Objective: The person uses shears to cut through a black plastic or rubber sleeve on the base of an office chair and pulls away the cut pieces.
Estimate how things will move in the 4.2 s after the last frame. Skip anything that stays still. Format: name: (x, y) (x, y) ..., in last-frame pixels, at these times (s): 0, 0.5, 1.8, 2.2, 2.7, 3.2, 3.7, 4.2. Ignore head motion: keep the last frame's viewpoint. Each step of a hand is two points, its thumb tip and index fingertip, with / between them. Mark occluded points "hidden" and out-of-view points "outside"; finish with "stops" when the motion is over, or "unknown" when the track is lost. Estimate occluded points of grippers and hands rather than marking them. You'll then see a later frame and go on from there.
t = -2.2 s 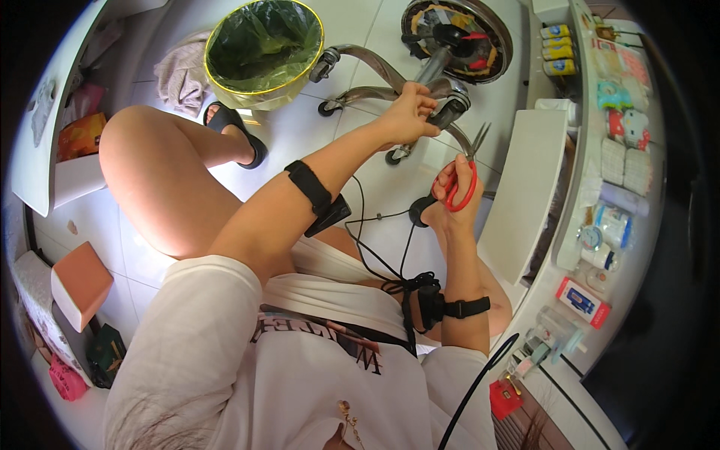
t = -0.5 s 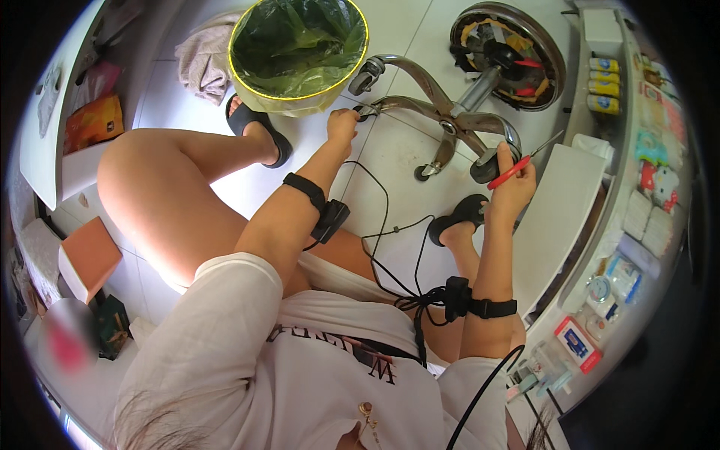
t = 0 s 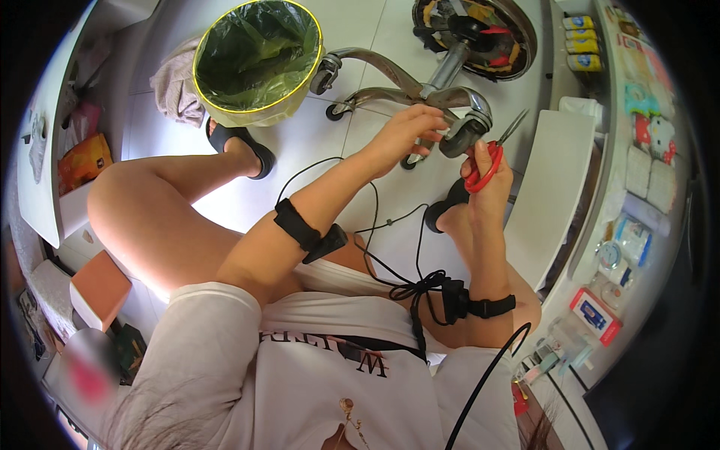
red-handled scissors: (493, 153) (489, 155) (509, 186) (531, 212) (563, 212) (584, 170) (575, 183) (517, 195)
swivel stool with five-leg metal caster base: (430, 92) (444, 99) (461, 97) (465, 133) (453, 142) (457, 91) (451, 66) (469, 64)
left hand: (436, 116)/(441, 116) (461, 143)/(450, 116) (490, 104)/(488, 125) (507, 112)/(506, 128) (534, 29)/(539, 58) outside outside outside
right hand: (481, 140)/(474, 150) (469, 148)/(472, 150) (495, 172)/(500, 175) (517, 197)/(523, 202) (553, 200)/(551, 196) (580, 147)/(573, 143) (573, 162)/(561, 163) (500, 185)/(510, 194)

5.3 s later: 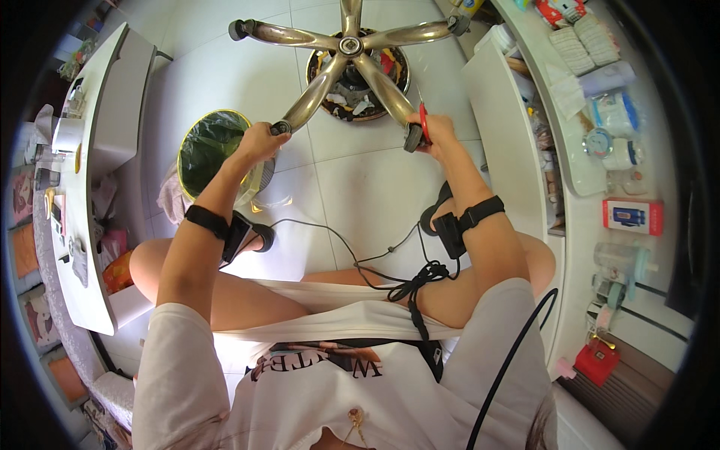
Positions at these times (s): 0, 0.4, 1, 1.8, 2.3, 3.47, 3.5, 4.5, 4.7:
red-handled scissors: (423, 118) (439, 122) (458, 120) (481, 115) (476, 115) (373, 81) (370, 83) (509, 122) (499, 137)
swivel stool with five-leg metal caster base: (351, 51) (356, 59) (379, 58) (386, 55) stops
left hand: (287, 135)/(275, 144) (292, 144)/(280, 156) (313, 114)/(291, 127) (260, 92)/(262, 102) (267, 91)/(272, 92) (278, 112)/(280, 114) (277, 113)/(278, 115) (226, 124)/(215, 119) (251, 112)/(239, 101)
right hand: (406, 119)/(413, 122) (420, 123)/(426, 127) (439, 115)/(442, 123) (467, 106)/(467, 116) (462, 108)/(466, 113) (351, 75)/(358, 72) (348, 76)/(354, 73) (487, 113)/(493, 112) (478, 130)/(484, 129)

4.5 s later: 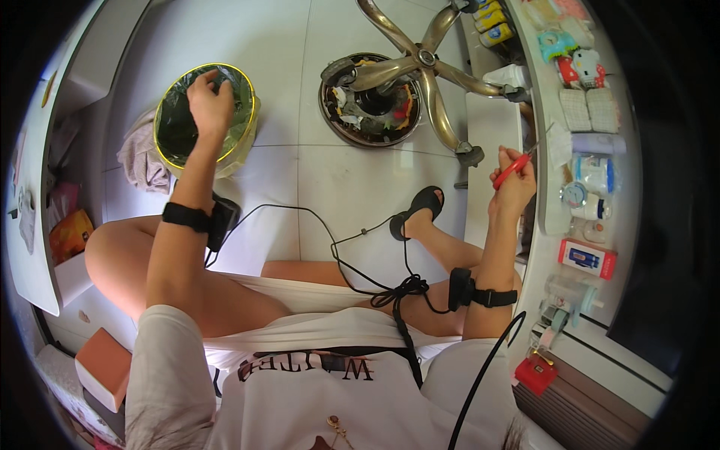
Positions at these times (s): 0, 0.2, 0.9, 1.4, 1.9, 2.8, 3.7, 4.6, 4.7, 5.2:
red-handled scissors: (519, 164) (504, 173) (502, 173) (499, 169) (496, 150) (490, 149) (519, 164) (519, 165) (516, 161) (487, 152)
left hand: (226, 82)/(214, 73) (277, 77)/(270, 60) (423, 161)/(398, 144) (403, 109)/(381, 100) (365, 103)/(355, 104) (363, 91)/(313, 65) (407, 136)/(409, 122) (353, 55)/(330, 49) (351, 63)/(338, 39) (416, 140)/(422, 115)
right hand: (503, 151)/(507, 151) (488, 162)/(492, 162) (488, 164)/(491, 156) (483, 159)/(487, 149) (479, 144)/(484, 138) (474, 145)/(480, 141) (510, 154)/(514, 148) (512, 153)/(516, 147) (506, 153)/(509, 145) (478, 148)/(475, 141)

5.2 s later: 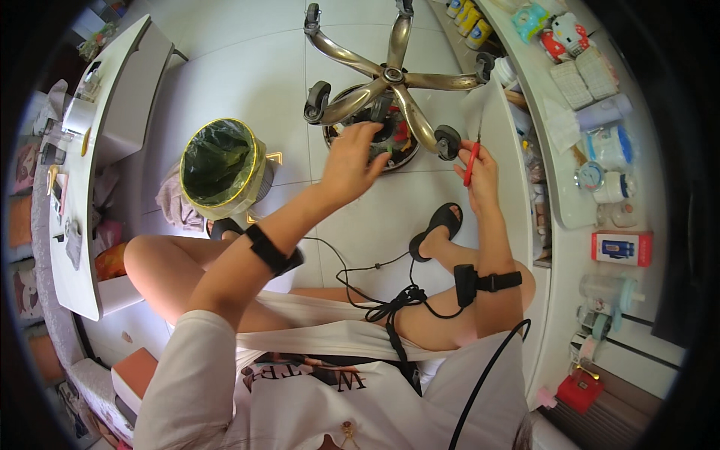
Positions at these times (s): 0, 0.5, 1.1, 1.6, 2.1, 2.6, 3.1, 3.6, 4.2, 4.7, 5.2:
red-handled scissors: (475, 153) (466, 156) (427, 157) (421, 160) (424, 167) (421, 174) (410, 178) (401, 176) (396, 176) (410, 183) (396, 184)
left hand: (386, 154)/(383, 129) (293, 137)/(293, 119) (375, 184)/(377, 155) (381, 143)/(361, 115) (384, 150)/(372, 119) (375, 142)/(372, 112) (369, 131)/(364, 116) (371, 121)/(368, 124) (373, 147)/(363, 123) (377, 149)/(366, 127) (378, 150)/(366, 120)
right hand: (463, 151)/(461, 144) (454, 152)/(453, 147) (415, 154)/(411, 150) (409, 156)/(406, 157) (411, 161)/(406, 176) (416, 160)/(406, 187) (410, 164)/(402, 195) (401, 159)/(395, 191) (392, 160)/(388, 191) (395, 167)/(401, 191) (390, 171)/(397, 205)

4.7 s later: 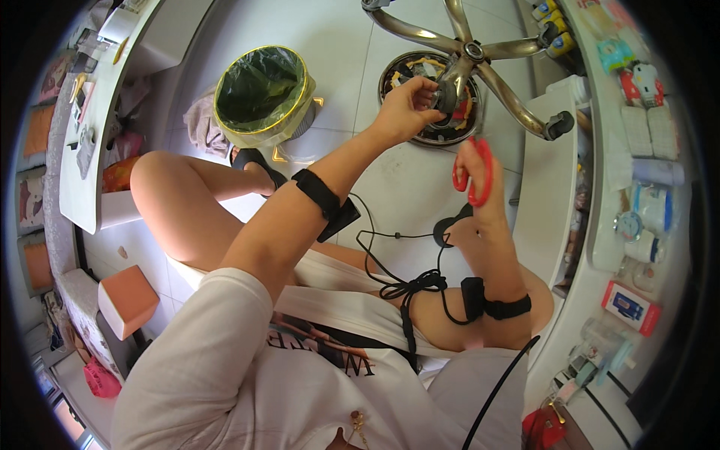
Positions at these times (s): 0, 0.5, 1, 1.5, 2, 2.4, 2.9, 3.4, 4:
red-handled scissors: (472, 164) (458, 161) (474, 160) (494, 152) (494, 146) (496, 121) (487, 111) stops
left hand: (442, 118)/(436, 92) (444, 119)/(439, 85) (447, 121)/(442, 91) (444, 111)/(443, 88) (436, 105)/(447, 100) (441, 108)/(452, 103) (438, 112)/(442, 107) (441, 115)/(447, 104) (442, 108)/(448, 106)
right hand: (464, 142)/(460, 169) (456, 145)/(451, 182) (469, 142)/(463, 171) (484, 140)/(477, 156) (480, 135)/(475, 143) (472, 110)/(484, 99) (457, 109)/(473, 95) (468, 97)/(469, 100) (466, 94)/(467, 103)

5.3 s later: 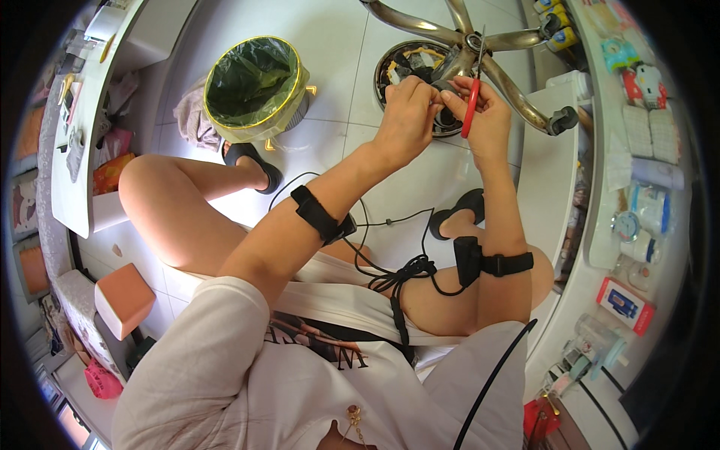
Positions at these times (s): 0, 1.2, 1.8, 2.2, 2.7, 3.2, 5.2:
red-handled scissors: (474, 94) (477, 93) (484, 90) (482, 97) (477, 98) (486, 95) (513, 98)
left hand: (435, 105)/(437, 102) (436, 104)/(438, 101) (437, 108)/(441, 106) (436, 110)/(440, 105) (436, 113)/(440, 110) (429, 128)/(435, 126) (361, 81)/(355, 65)
right hand: (446, 94)/(456, 81) (454, 101)/(455, 73) (464, 82)/(466, 82) (459, 96)/(463, 79) (454, 96)/(457, 78) (466, 88)/(468, 77) (494, 88)/(501, 83)

